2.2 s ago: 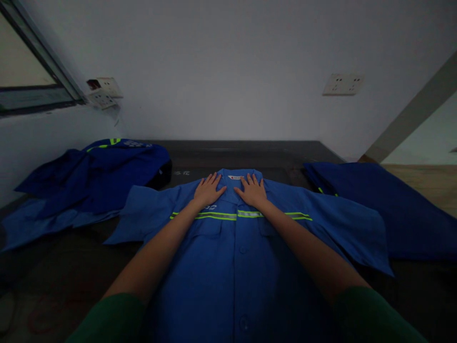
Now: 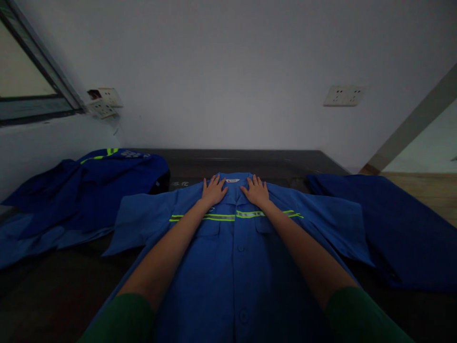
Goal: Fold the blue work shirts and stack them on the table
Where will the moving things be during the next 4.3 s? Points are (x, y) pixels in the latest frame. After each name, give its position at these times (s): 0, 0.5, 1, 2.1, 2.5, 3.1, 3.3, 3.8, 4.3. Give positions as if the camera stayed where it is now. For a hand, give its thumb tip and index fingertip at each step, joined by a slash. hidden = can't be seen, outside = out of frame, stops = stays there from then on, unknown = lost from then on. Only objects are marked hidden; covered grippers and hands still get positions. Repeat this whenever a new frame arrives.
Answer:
blue short-sleeved work shirt with reflective stripe: (235, 253) (235, 250) (237, 252) (236, 250) (236, 249) (235, 263) (234, 270) (234, 266) (231, 260)
left hand: (228, 188)/(226, 180) (249, 205)/(250, 194) unknown
right hand: (241, 187)/(248, 178) (249, 176)/(246, 175) (244, 181)/(247, 181) (251, 172)/(253, 171) (243, 180)/(247, 173) (280, 193)/(280, 183) (300, 203)/(297, 196) (303, 198)/(308, 195) (306, 194)/(306, 191)

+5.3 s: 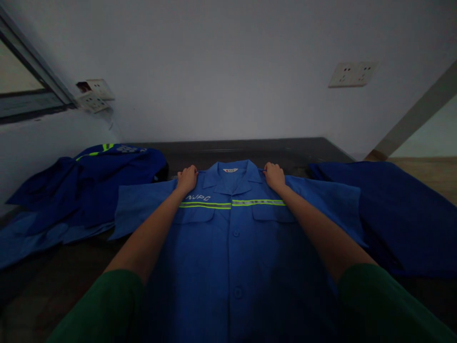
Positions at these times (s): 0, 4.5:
blue short-sleeved work shirt with reflective stripe: (231, 245) (237, 303)
right hand: (265, 172)/(265, 169) outside

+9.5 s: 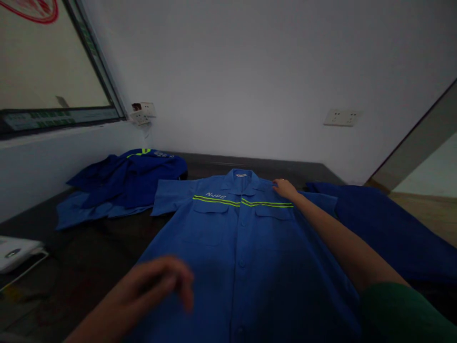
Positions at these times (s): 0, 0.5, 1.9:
blue short-sleeved work shirt with reflective stripe: (239, 241) (237, 230) (237, 232)
right hand: (273, 186)/(273, 182) (255, 186)/(255, 181) (248, 176)/(250, 172)

